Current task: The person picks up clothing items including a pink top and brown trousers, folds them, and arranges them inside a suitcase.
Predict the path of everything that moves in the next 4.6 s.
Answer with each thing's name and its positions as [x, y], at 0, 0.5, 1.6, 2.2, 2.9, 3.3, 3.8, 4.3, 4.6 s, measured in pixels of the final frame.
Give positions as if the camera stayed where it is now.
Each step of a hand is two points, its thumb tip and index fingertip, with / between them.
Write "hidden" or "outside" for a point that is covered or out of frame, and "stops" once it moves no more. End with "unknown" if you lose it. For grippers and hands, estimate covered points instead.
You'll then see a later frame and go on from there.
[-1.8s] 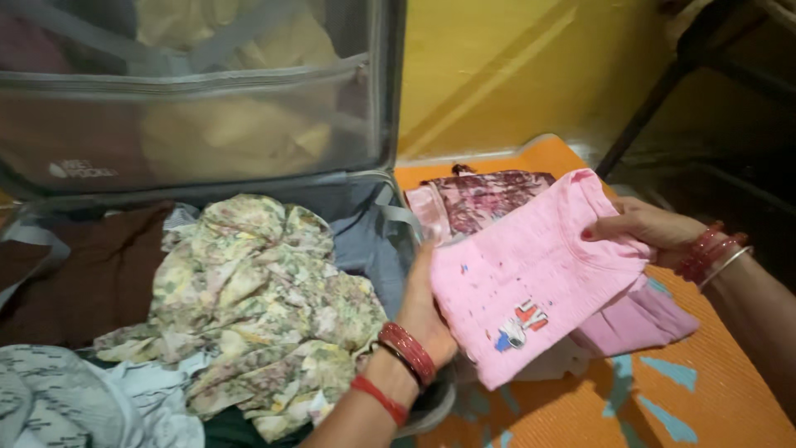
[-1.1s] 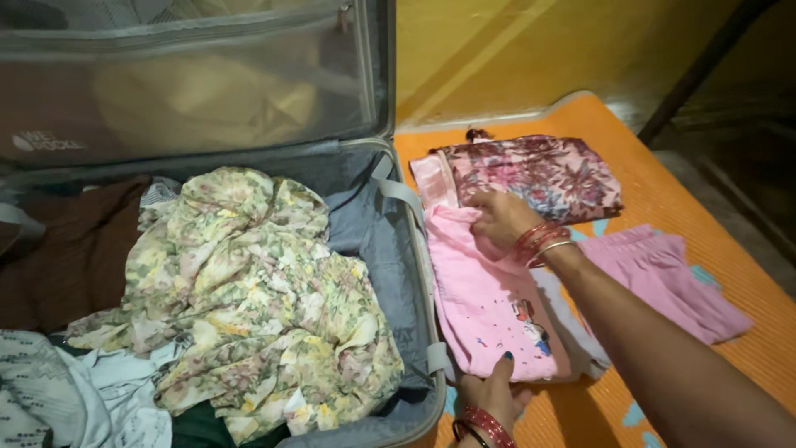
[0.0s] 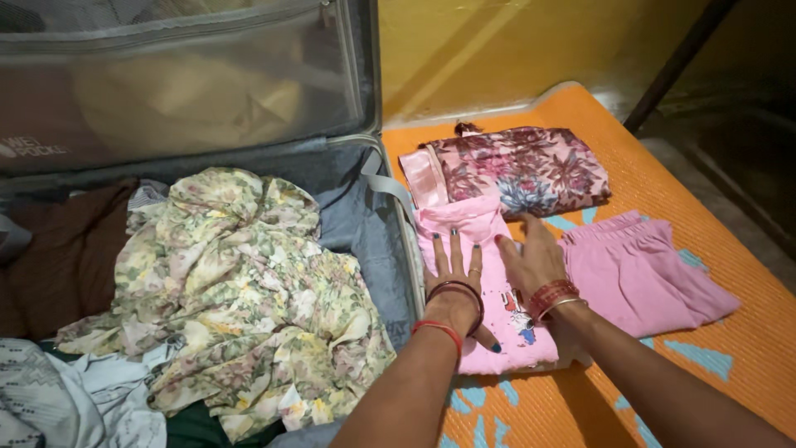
brown textured garment: [65, 261] [65, 261] [65, 261] [51, 271] outside outside [117, 278] outside [103, 320]
left hand: [485, 353]/[473, 244] [493, 314]/[479, 248] [34, 346]/[25, 322] [68, 246]/[73, 243] outside outside outside outside outside
right hand: [496, 239]/[517, 212] [489, 235]/[508, 221] [178, 314]/[170, 294] [182, 290]/[180, 283] [214, 203]/[205, 183] [286, 158]/[279, 128] [322, 136]/[326, 132] [245, 46]/[216, 26] [361, 295]/[351, 295]

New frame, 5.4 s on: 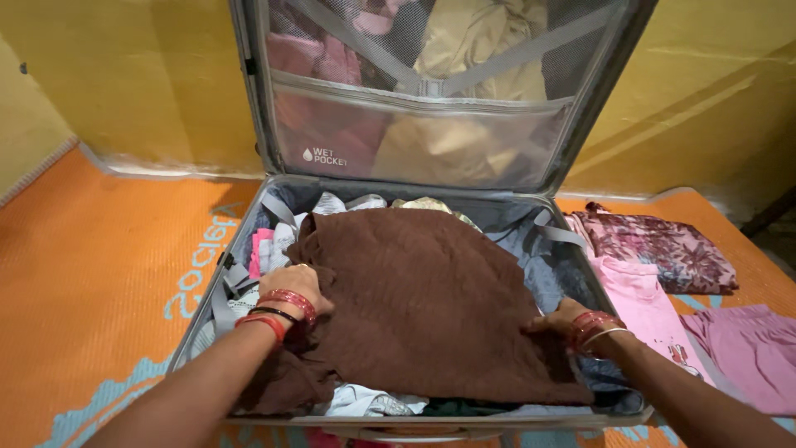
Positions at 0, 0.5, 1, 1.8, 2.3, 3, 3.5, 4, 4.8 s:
brown textured garment: [413, 305] [404, 300] [388, 251] [442, 136] [418, 197] [406, 285] [406, 294] [409, 292] [397, 296]
left hand: [337, 306]/[305, 289] [297, 235]/[312, 257] [273, 178]/[284, 193] outside [174, 16]/outside [289, 195]/[286, 169] [350, 234]/[332, 201] [368, 293]/[370, 273] [312, 317]/[316, 283]
right hand: [527, 324]/[554, 334] [535, 286]/[534, 305] [597, 217]/[604, 206] [781, 64]/[785, 54] [665, 112]/[659, 108] [545, 223]/[545, 221] [498, 247]/[501, 233] [464, 326]/[460, 292] [457, 334]/[450, 306]

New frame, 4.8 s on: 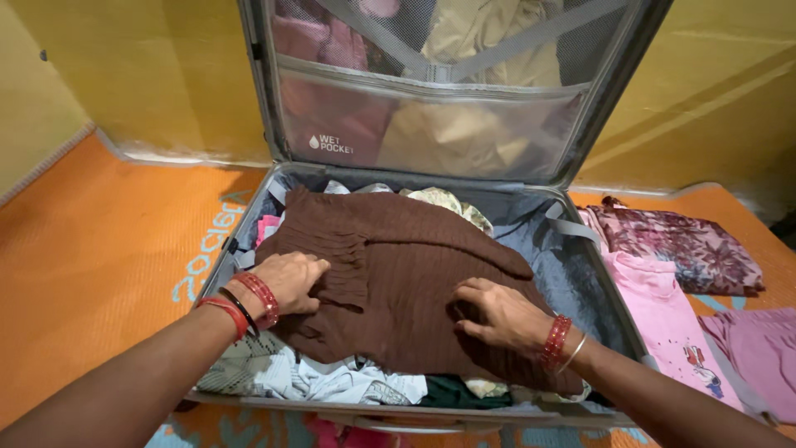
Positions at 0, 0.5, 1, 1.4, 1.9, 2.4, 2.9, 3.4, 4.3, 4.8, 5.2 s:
brown textured garment: [400, 286] [394, 283] [382, 282] [375, 282] [377, 276] [399, 279] [403, 276] [405, 260] [404, 256] [388, 253] [395, 253]
left hand: [314, 306]/[319, 271] [319, 228]/[310, 206] [305, 216]/[302, 196] [298, 219]/[304, 198] [312, 230]/[309, 203] [345, 260]/[343, 244] [356, 330]/[348, 298] [370, 303]/[361, 289] [287, 226]/[292, 211] [262, 222]/[267, 200] [268, 192]/[258, 181]
right hand: [462, 328]/[455, 298] [417, 291]/[411, 276] [389, 263]/[381, 241] [369, 250]/[366, 227] [365, 309]/[367, 247] [383, 358]/[376, 324] [367, 340]/[364, 319] [376, 284]/[379, 284] [408, 325]/[406, 289] [526, 305]/[518, 288] [539, 288]/[539, 285]

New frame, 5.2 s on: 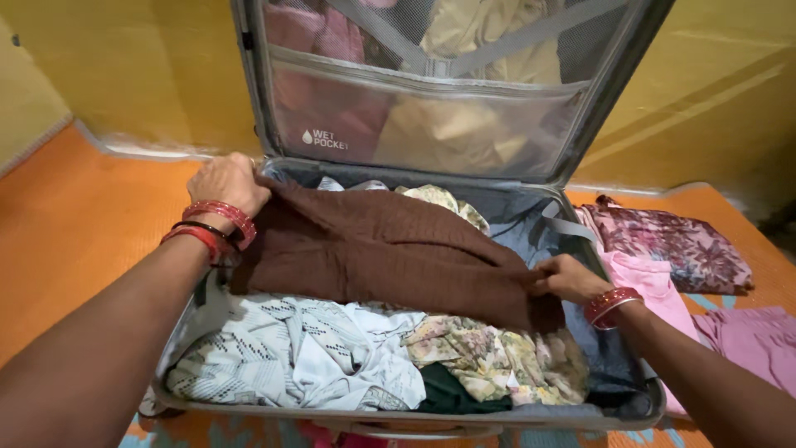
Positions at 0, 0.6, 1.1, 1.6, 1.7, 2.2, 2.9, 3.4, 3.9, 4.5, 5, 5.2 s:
brown textured garment: [392, 255] [396, 256] [392, 255] [393, 254] [392, 256] [374, 245] [363, 243] [367, 246] [380, 245] [397, 244] [390, 244] [385, 247]
left hand: [262, 194]/[251, 183] [279, 250]/[245, 243] [276, 255]/[247, 260] [264, 248]/[251, 215] [267, 262]/[253, 229] [275, 259]/[268, 243] [273, 256]/[274, 235] [323, 238]/[335, 238] [280, 204]/[313, 206] [302, 220]/[294, 215] [290, 239]/[290, 208] [326, 247]/[324, 211]
right hand: [534, 289]/[534, 286] [533, 293]/[538, 273] [535, 295]/[546, 274] [544, 296]/[549, 276] [536, 292]/[542, 272] [361, 248]/[351, 231] [354, 219]/[353, 207] [341, 207]/[336, 197] [369, 224]/[359, 212] [359, 226]/[368, 226] [356, 233]/[357, 212] [339, 252]/[344, 214]

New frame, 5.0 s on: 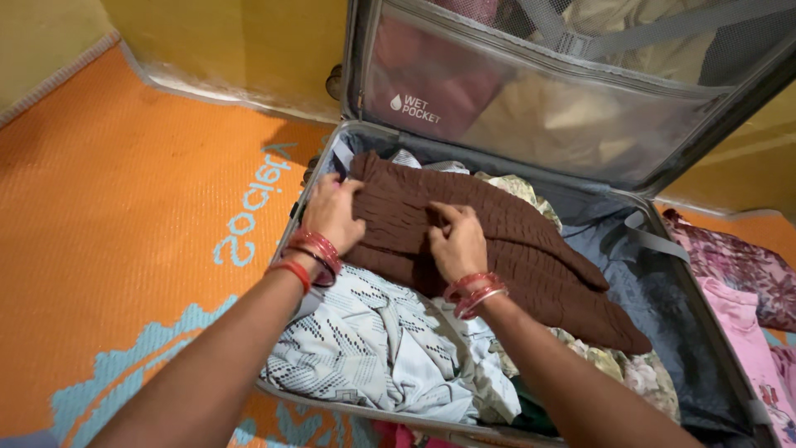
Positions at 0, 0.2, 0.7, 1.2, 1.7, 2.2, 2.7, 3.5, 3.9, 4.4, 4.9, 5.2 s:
brown textured garment: [473, 246] [471, 250] [464, 250] [465, 250] [454, 249] [448, 248] [448, 243] [417, 235] [414, 235] [423, 216] [459, 180] [459, 263]
left hand: [362, 223]/[365, 188] [406, 240]/[409, 199] [438, 252]/[447, 240] [466, 242]/[465, 236] [491, 284]/[499, 244] [487, 285]/[496, 245] [508, 225]/[497, 221] [378, 204]/[363, 183] [351, 208]/[345, 177] [413, 185]/[373, 170] [377, 142]/[442, 143] [413, 226]/[382, 218]
right hand: [434, 227]/[437, 204] [416, 246]/[428, 206] [563, 263]/[555, 255] [590, 283]/[597, 274] [580, 284]/[593, 299] [574, 288]/[582, 292] [567, 215]/[583, 209] [521, 226]/[516, 224] [488, 239]/[487, 240] [467, 203]/[467, 181] [490, 236]/[476, 219] [485, 331]/[463, 314]

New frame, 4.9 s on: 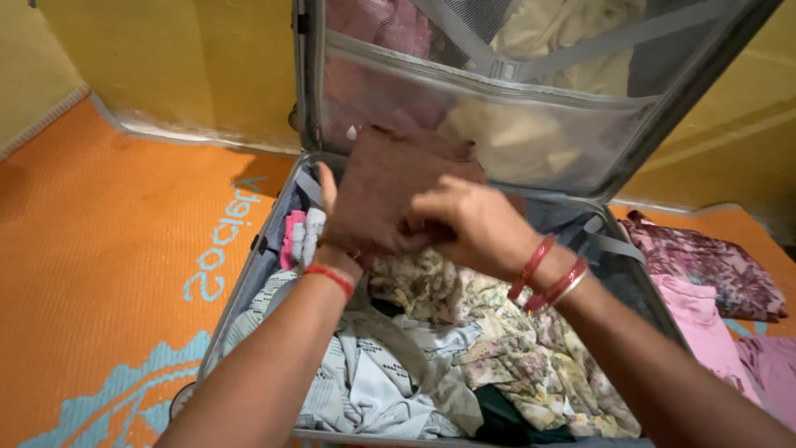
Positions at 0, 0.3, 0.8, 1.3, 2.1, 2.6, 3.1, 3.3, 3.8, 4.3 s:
brown textured garment: [404, 193] [422, 271] [414, 271] [417, 275] [601, 240] [762, 317] [697, 361] [687, 366] [678, 363] [690, 366]
left hand: [328, 163]/[391, 159] [378, 239]/[351, 233] [361, 252]/[326, 236] [378, 254]/[354, 259] [561, 213]/[543, 180] [705, 294]/[673, 223] [659, 359]/[649, 315] [637, 347]/[630, 304] [683, 359]/[617, 307] [695, 368]/[629, 315]
right hand: [431, 243]/[415, 228] [445, 333]/[424, 319] [441, 264]/[450, 240] [461, 270]/[473, 284] [673, 197]/[675, 143] outside [741, 371]/[720, 331] [739, 384]/[711, 341] [708, 350]/[704, 357] [726, 351]/[705, 357]

